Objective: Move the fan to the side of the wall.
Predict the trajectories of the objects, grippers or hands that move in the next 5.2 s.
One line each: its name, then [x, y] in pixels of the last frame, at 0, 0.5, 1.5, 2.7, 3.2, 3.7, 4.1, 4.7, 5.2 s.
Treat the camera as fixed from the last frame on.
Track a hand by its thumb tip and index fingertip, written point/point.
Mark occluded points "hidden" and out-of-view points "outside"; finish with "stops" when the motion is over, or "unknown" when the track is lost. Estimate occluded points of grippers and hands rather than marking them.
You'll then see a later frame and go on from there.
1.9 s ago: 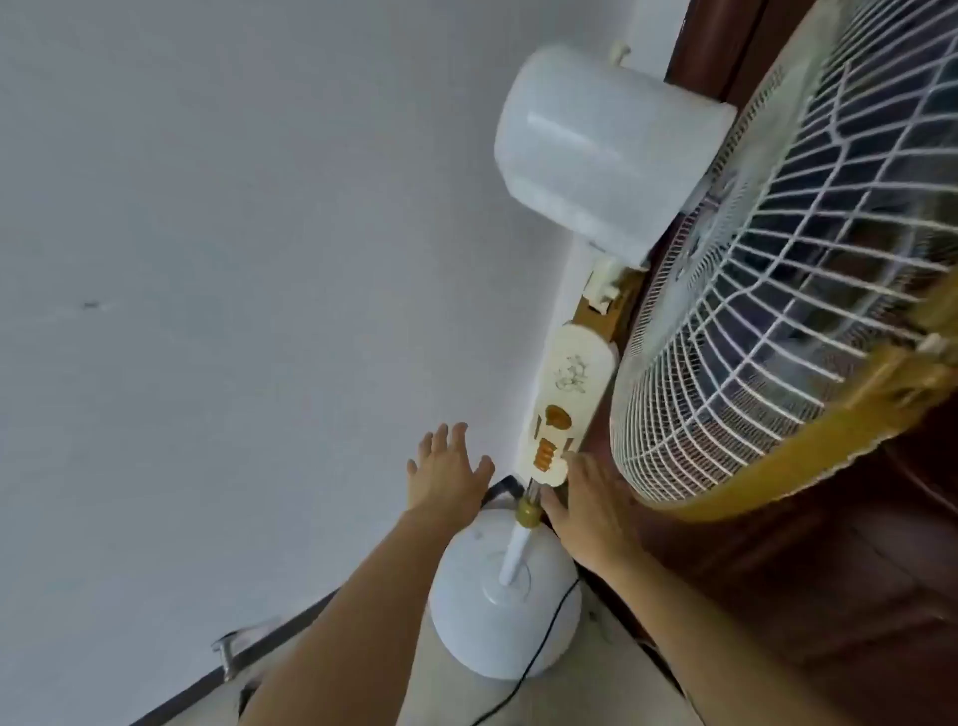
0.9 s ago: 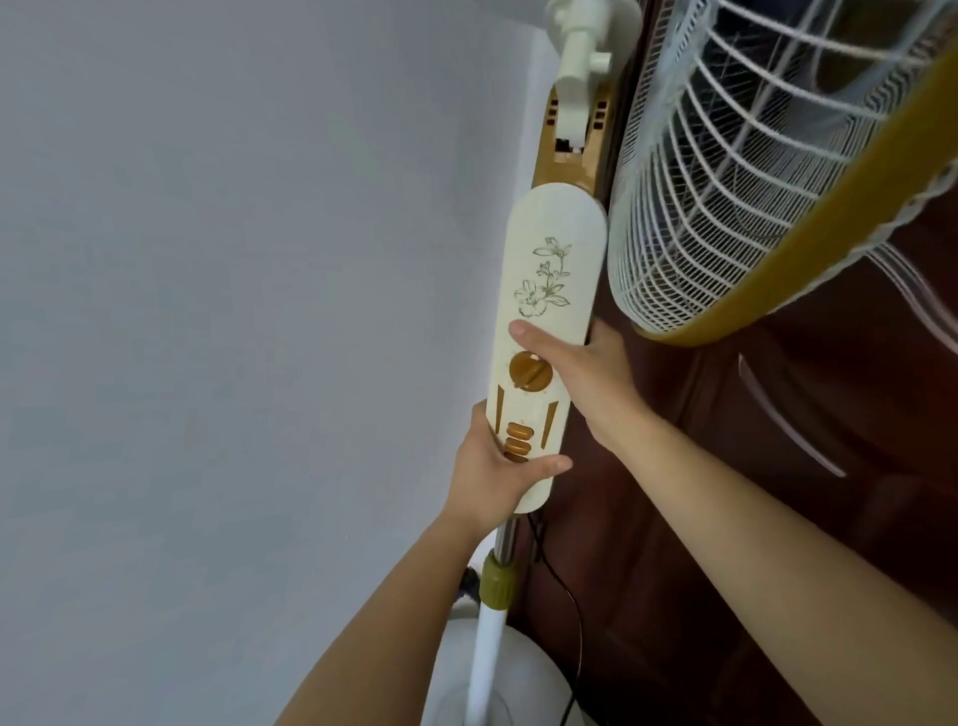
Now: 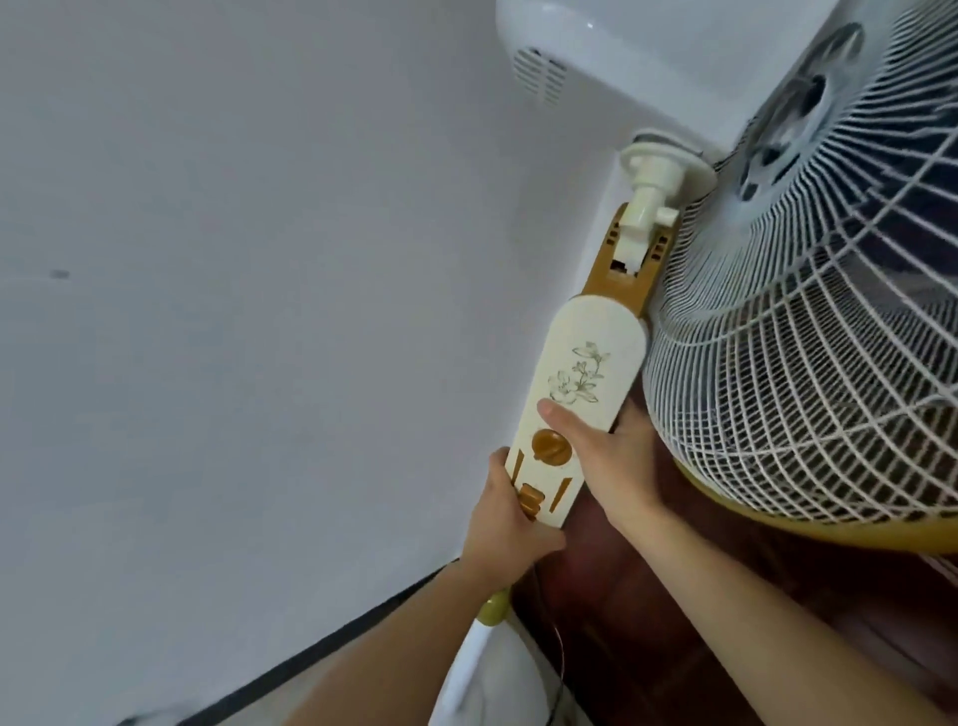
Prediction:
white and yellow pedestal fan: [579, 374] outside hidden hidden hidden hidden hidden hidden hidden
left hand: [571, 546]/[530, 467] [563, 532]/[425, 327] unknown
right hand: [541, 412]/[562, 376] outside unknown

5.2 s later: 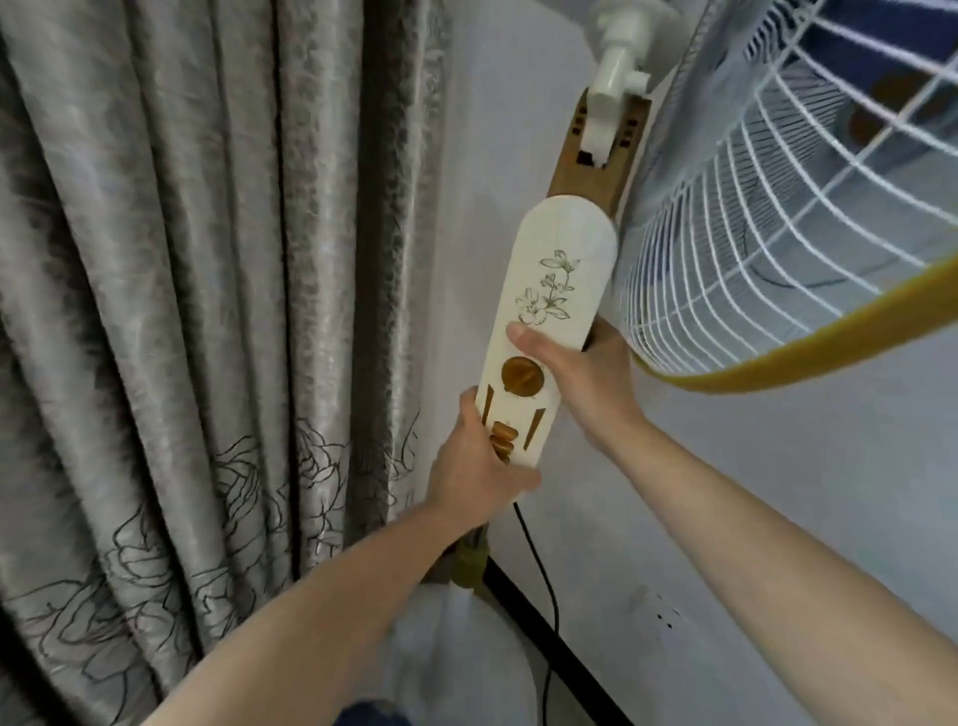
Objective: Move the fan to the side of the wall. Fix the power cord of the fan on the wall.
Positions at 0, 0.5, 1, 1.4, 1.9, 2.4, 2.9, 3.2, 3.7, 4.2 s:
white and yellow pedestal fan: [549, 287] [527, 265] [514, 266] [510, 264] [518, 268] [528, 278] [530, 286] [528, 298] [519, 320] [519, 320]
black power cord: [555, 611] [552, 538] [556, 545] [565, 550] [572, 531] [587, 531] [587, 544] [601, 587] [601, 587] [679, 583]
left hand: [543, 477]/[495, 397] [524, 444]/[489, 376] [526, 441]/[479, 382] [518, 437]/[472, 388] [516, 445]/[484, 384] [505, 447]/[489, 371] [508, 449]/[486, 391] [506, 449]/[472, 409] [510, 483]/[526, 503] [553, 465]/[553, 490]
right hand: [510, 329]/[528, 302] [496, 307]/[517, 286] [484, 305]/[503, 283] [484, 337]/[483, 302] [478, 339]/[476, 306] [469, 329]/[485, 303] [474, 322]/[482, 317] [516, 345]/[503, 338] [558, 501]/[552, 514] [583, 500]/[596, 537]

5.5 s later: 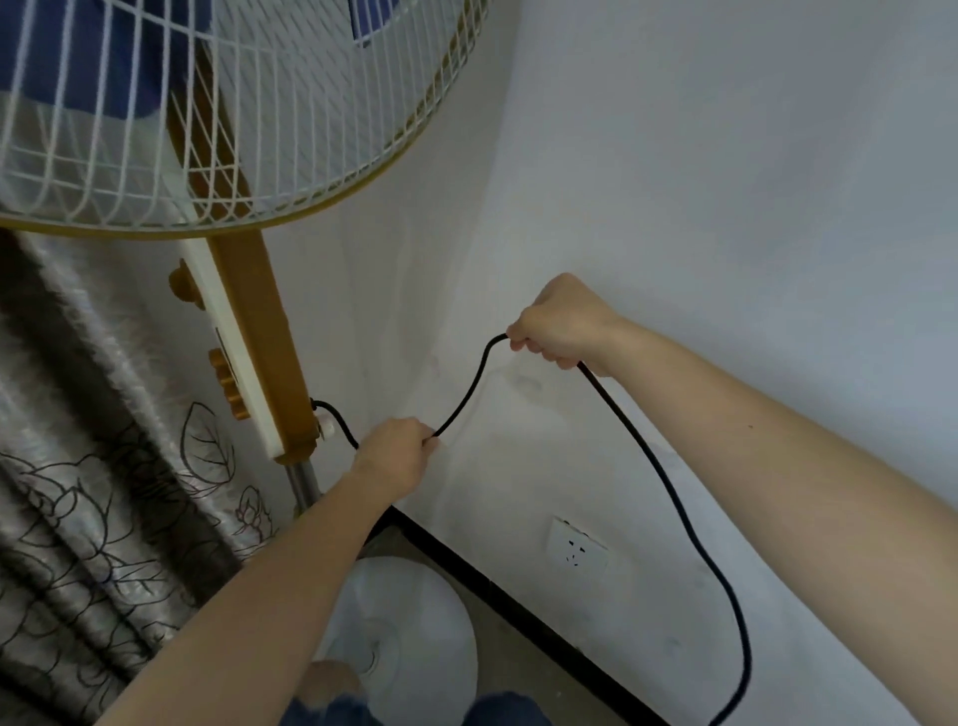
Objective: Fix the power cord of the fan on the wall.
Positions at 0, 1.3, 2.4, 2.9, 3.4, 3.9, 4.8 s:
black power cord: [606, 397] [520, 387] [405, 348] [413, 313] [418, 311] [432, 324] [457, 336]
left hand: [429, 435]/[420, 454] [429, 396]/[434, 392] [431, 379]/[432, 382] [438, 359]/[435, 357] [434, 357]/[433, 354] [433, 356]/[435, 358] [475, 344]/[474, 351]
right hand: [523, 341]/[524, 346] [472, 358]/[474, 362] [430, 342]/[443, 347] [453, 303]/[460, 317] [460, 292]/[468, 310] [483, 326]/[474, 333] [498, 344]/[500, 353]

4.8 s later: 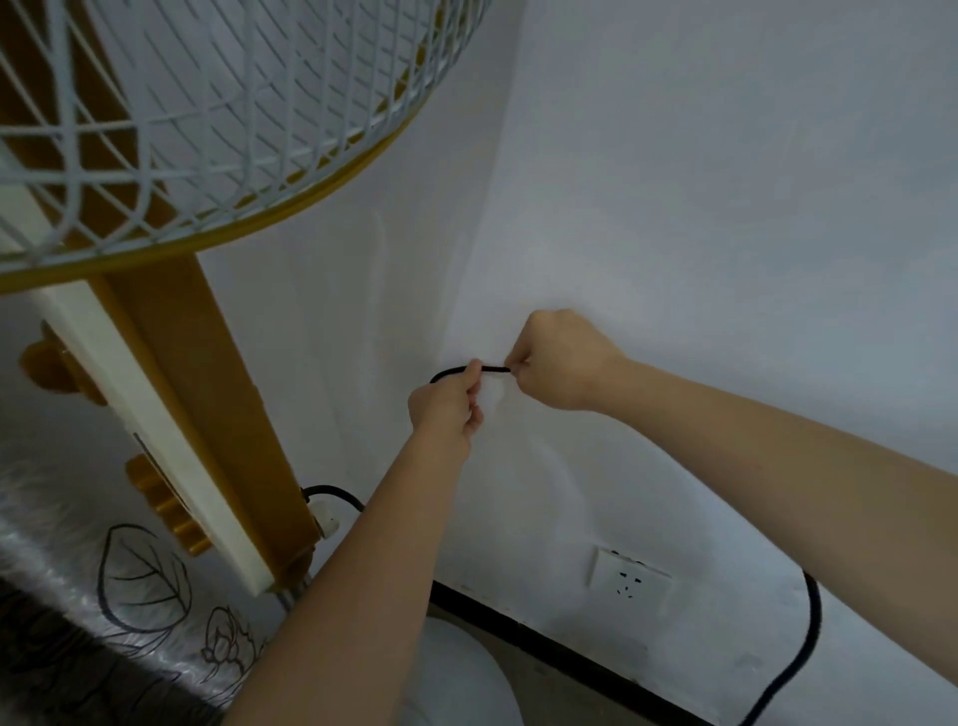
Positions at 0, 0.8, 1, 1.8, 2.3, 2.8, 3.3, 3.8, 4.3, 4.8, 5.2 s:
black power cord: [497, 368] [550, 384] [564, 385] [570, 421] [561, 414] [567, 411] [575, 396] [595, 410] [604, 415] [657, 426] [687, 440]
left hand: [485, 366]/[484, 374] [528, 375]/[522, 385] [525, 378]/[522, 390] [547, 409]/[544, 414] [553, 393]/[556, 418] [565, 402]/[557, 418] [565, 400]/[560, 416] [557, 398]/[558, 414] [590, 403]/[597, 426] [588, 404]/[600, 428] [667, 420]/[668, 441]
right hand: [524, 364]/[527, 375] [585, 383]/[613, 403] [606, 381]/[588, 379] [612, 412]/[620, 416] [587, 394]/[596, 386] [579, 381]/[581, 364] [600, 360]/[598, 354] [640, 405]/[631, 411] [652, 431]/[603, 400] [711, 437]/[744, 478] [708, 439]/[776, 470]

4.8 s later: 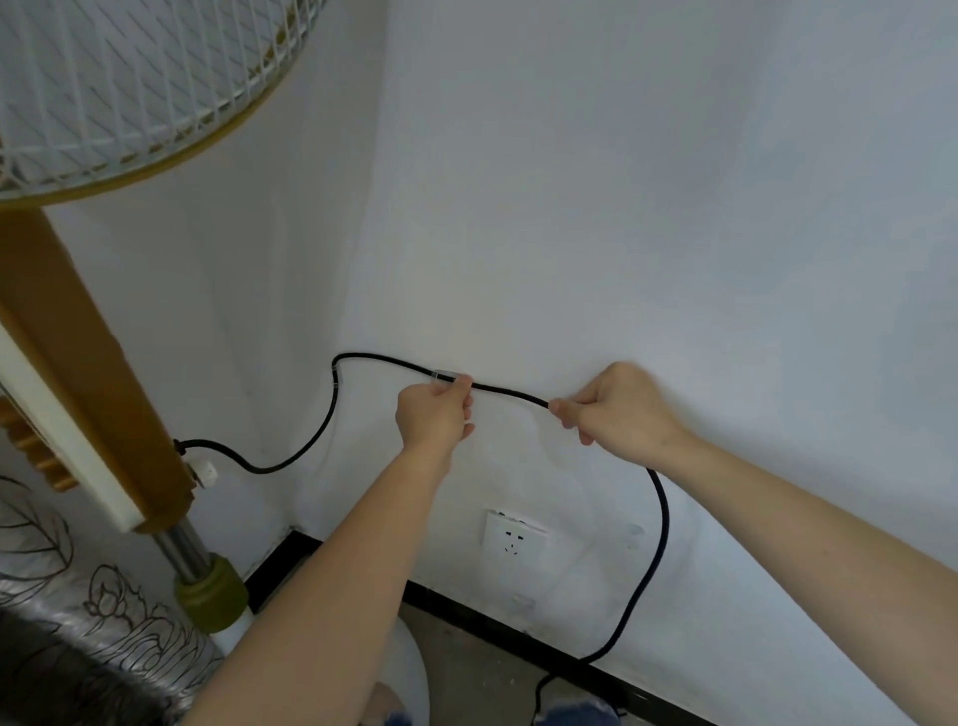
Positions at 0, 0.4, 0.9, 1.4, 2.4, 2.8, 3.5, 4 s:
black power cord: [516, 394] [537, 404] [562, 421] [575, 434] [579, 432] [595, 424] [609, 436] [635, 451]
left hand: [466, 377]/[472, 396] [526, 389]/[525, 406] [523, 394]/[525, 408] [551, 419]/[552, 429] [558, 422]/[562, 437] [579, 416]/[575, 435] [601, 423]/[598, 447] [600, 424]/[596, 446]
right hand: [554, 401]/[579, 434] [553, 403]/[592, 423] [603, 427]/[627, 450] [609, 431]/[650, 443] [604, 413]/[630, 411] [629, 403]/[638, 417] [646, 449]/[613, 432] [677, 478]/[676, 510]

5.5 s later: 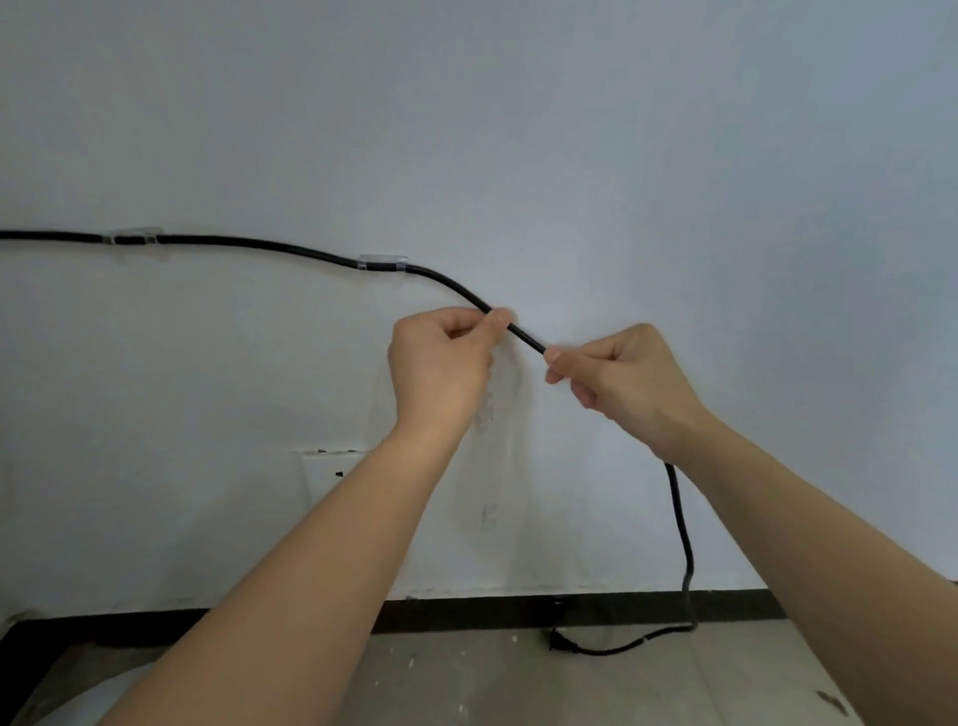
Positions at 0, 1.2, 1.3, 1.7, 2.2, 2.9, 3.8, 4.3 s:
black power cord: [521, 334] [490, 359] [487, 364] [474, 368] [473, 378] [476, 379] [484, 375] [486, 380]
left hand: [507, 305]/[506, 333] [499, 400]/[502, 385] [493, 404]/[498, 387] [479, 407]/[481, 393] [471, 413]/[478, 402] [491, 389]/[486, 402] [492, 396]/[492, 398] [482, 397]/[492, 397]
right hand: [547, 348]/[551, 388] [524, 433]/[547, 460] [517, 439]/[538, 468] [526, 466]/[532, 502] [535, 456]/[542, 478] [551, 428]/[577, 454] [516, 451]/[510, 484] [486, 454]/[477, 503]

